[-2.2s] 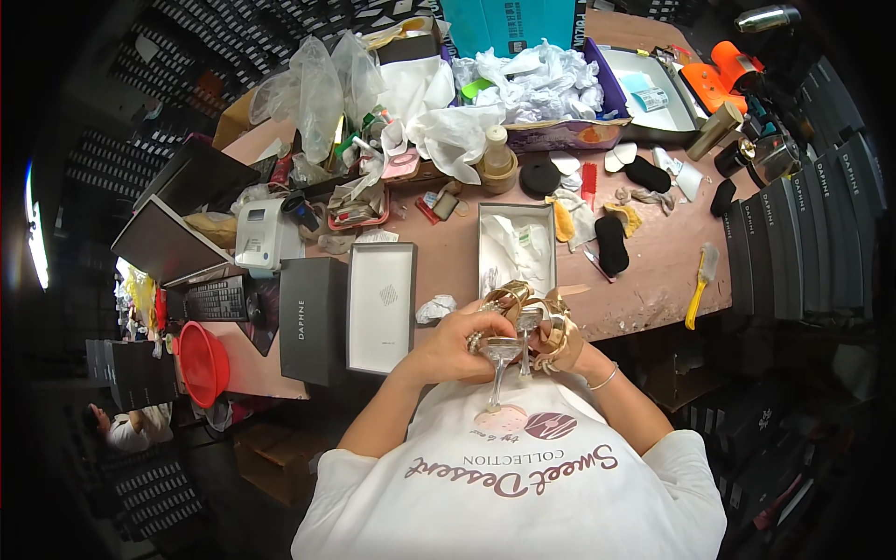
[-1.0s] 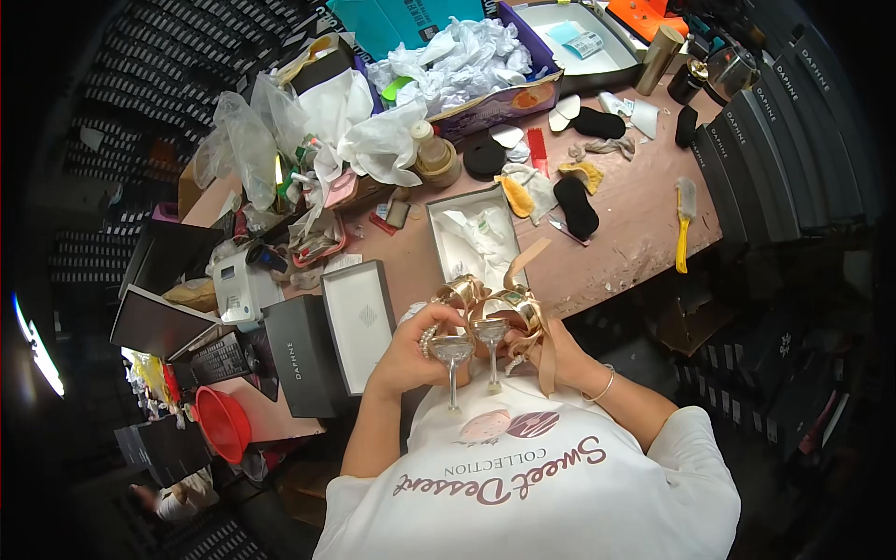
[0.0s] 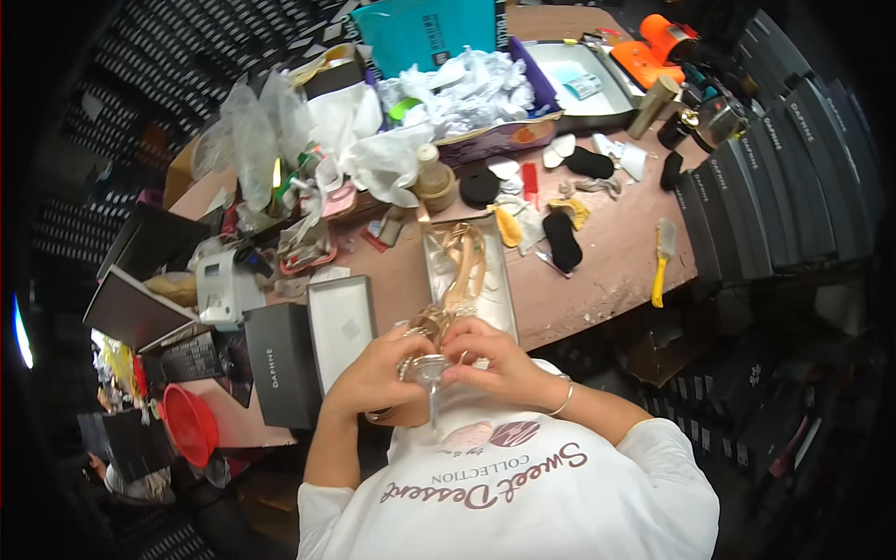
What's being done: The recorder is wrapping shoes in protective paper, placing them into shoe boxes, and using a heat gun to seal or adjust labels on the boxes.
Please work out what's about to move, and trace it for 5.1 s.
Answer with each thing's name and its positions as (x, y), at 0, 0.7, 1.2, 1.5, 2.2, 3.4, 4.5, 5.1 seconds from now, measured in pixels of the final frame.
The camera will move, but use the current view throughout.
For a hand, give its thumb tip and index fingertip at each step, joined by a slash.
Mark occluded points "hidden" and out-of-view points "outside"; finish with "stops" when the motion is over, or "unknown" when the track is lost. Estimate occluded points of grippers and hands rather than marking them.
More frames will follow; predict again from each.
gold high-heeled sandal with ribbons: (426, 357) (517, 352) (523, 357) (524, 369) (445, 392) (486, 357) (453, 340) (456, 318)
small white wiping cloth: (525, 224) (525, 224) (527, 207) (547, 282) (483, 361) (524, 351) (516, 337) (485, 212)
left hand: (425, 387)/(431, 354) (532, 344)/(532, 321) (526, 325)/(522, 307) (536, 321)/(526, 292) (463, 351)/(469, 349) (469, 382)/(486, 307) (460, 368)/(454, 338) (472, 350)/(459, 316)
right hand: (448, 378)/(443, 355) (535, 298)/(531, 302) (535, 178)/(533, 179) (548, 258)/(537, 257) (496, 355)/(485, 346) (511, 366)/(518, 352) (518, 385)/(511, 379) (471, 194)/(470, 189)

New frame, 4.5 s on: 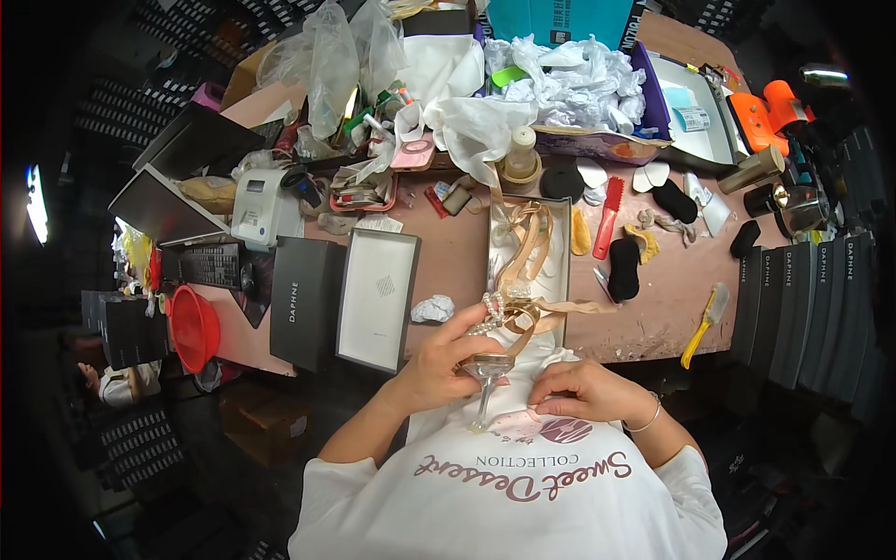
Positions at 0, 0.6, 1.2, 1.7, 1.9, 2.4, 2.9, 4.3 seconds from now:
gold high-heeled sandal with ribbons: (497, 350) (506, 327) (504, 316) (514, 330) (515, 329) (509, 337) (525, 358) (524, 363)
small white wiping cloth: (556, 364) (565, 217) (524, 148) (595, 186) (591, 174) (523, 155) (532, 353) (575, 339)
clear plastic bottle: (521, 153) (521, 153) (518, 155) (577, 154) (560, 152) (512, 157) stops
left hand: (493, 378)/(499, 351) (511, 364)/(510, 326) (515, 353)/(507, 317) (522, 370)/(521, 327) (525, 366)/(521, 328) (515, 366)/(512, 335) (521, 379)/(527, 355) (518, 384)/(527, 360)
right hand: (541, 413)/(536, 403) (562, 202)/(562, 195) (529, 158)/(529, 141) (621, 161)/(631, 158) (608, 155)/(622, 149) (536, 164)/(534, 155) (547, 381)/(542, 362) (560, 397)/(545, 375)

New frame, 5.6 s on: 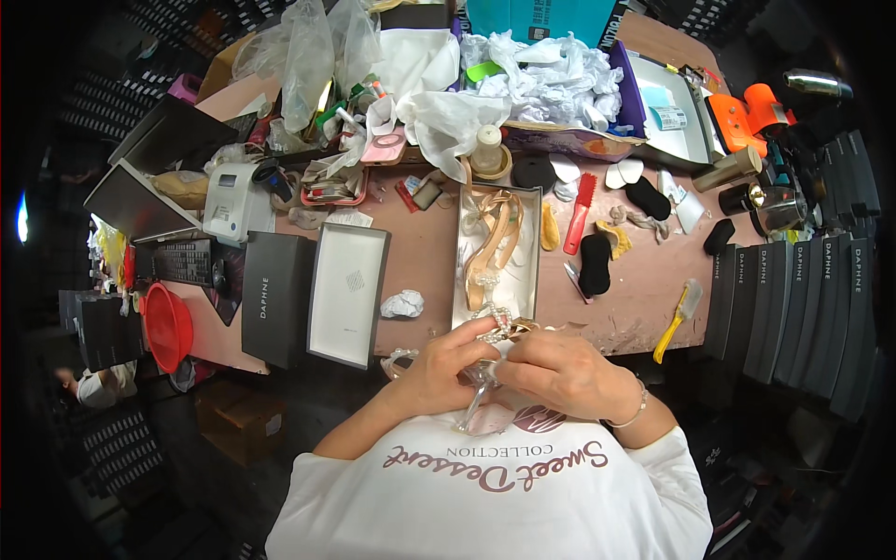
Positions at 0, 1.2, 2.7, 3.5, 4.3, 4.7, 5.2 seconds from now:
gold high-heeled sandal with ribbons: (490, 358) (462, 345) (453, 332) (460, 341) (473, 357) (480, 375) (486, 365)
left hand: (490, 390)/(495, 356) (472, 375)/(466, 342) (468, 359)/(460, 328) (466, 373)/(470, 342) (483, 385)/(484, 354) (491, 394)/(504, 359) (487, 394)/(497, 363)
right hand: (522, 389)/(506, 372) (491, 375)/(481, 359) (507, 371)/(498, 356) (502, 369)/(503, 357) (502, 371)/(504, 359) (499, 375)/(499, 360) (513, 382)/(514, 369)

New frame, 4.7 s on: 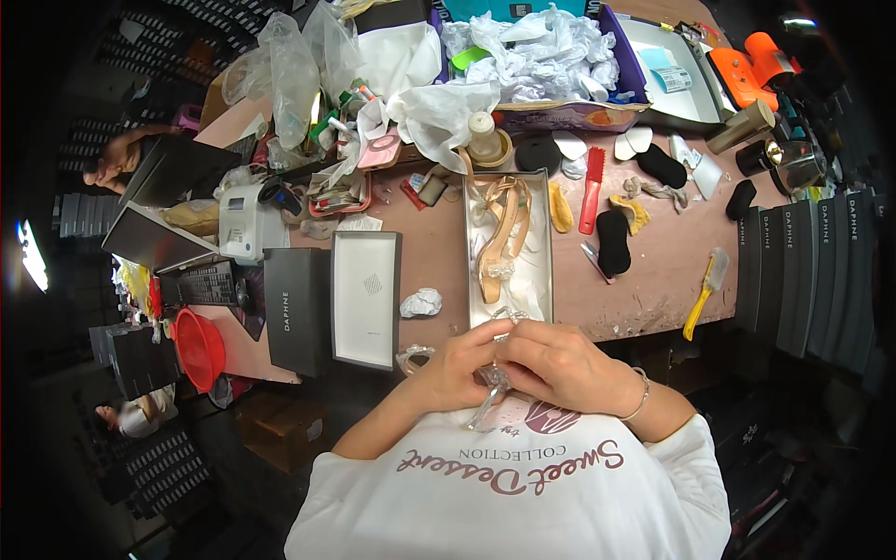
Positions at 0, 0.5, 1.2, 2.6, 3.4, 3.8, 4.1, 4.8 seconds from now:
gold high-heeled sandal with ribbons: (494, 372) (500, 361) (502, 357) (495, 342) (368, 257) (372, 268) (388, 281) (446, 300)
small white wiping cloth: hidden hidden (537, 371) (538, 371) (499, 339) (498, 338) (496, 335) (552, 253)
left hand: (508, 390)/(518, 353) (504, 390)/(511, 358) (503, 390)/(509, 357) (499, 373)/(501, 338) (399, 255)/(365, 245) (409, 267)/(372, 258) (427, 287)/(393, 273) (470, 319)/(449, 297)
right hand: (509, 372)/(506, 358) (525, 379)/(523, 366) (541, 371)/(540, 361) (537, 372)/(537, 360) (489, 352)/(489, 339) (491, 354)/(488, 342) (490, 348)/(487, 338) (461, 313)/(464, 302)

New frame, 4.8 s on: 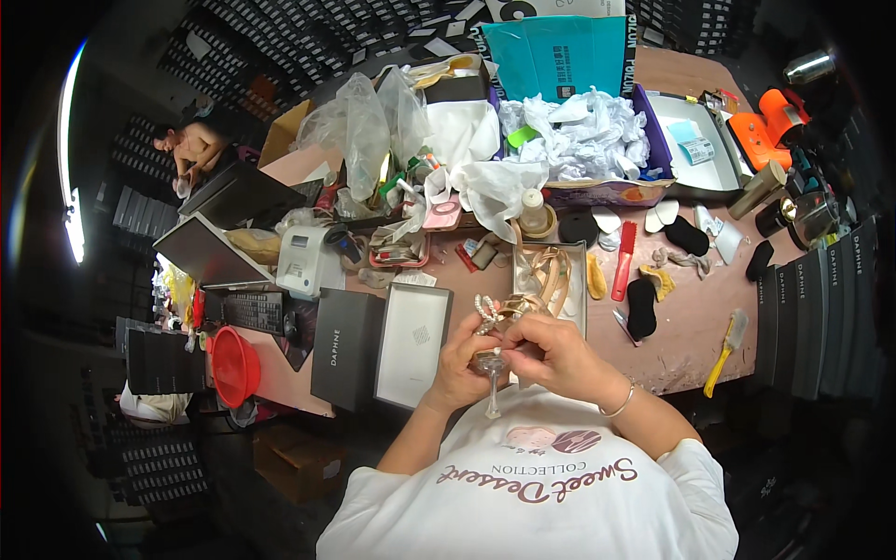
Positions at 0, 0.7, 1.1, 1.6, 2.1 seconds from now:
gold high-heeled sandal with ribbons: (494, 346) (489, 321) (510, 335) (526, 321) (538, 324)
small white wiping cloth: (586, 313) (625, 253) stops
crumpled white paper ball: (465, 358) (465, 358) (465, 358) (471, 354) (479, 338)
left hand: (513, 364)/(498, 343) (515, 339)/(491, 316) (499, 364)/(470, 318) (467, 350)/(461, 331) (488, 347)/(483, 329)
right hand: (508, 355)/(512, 345) (529, 351)/(522, 316) (518, 377)/(526, 368) (525, 371)/(529, 360) (532, 370)/(537, 355)

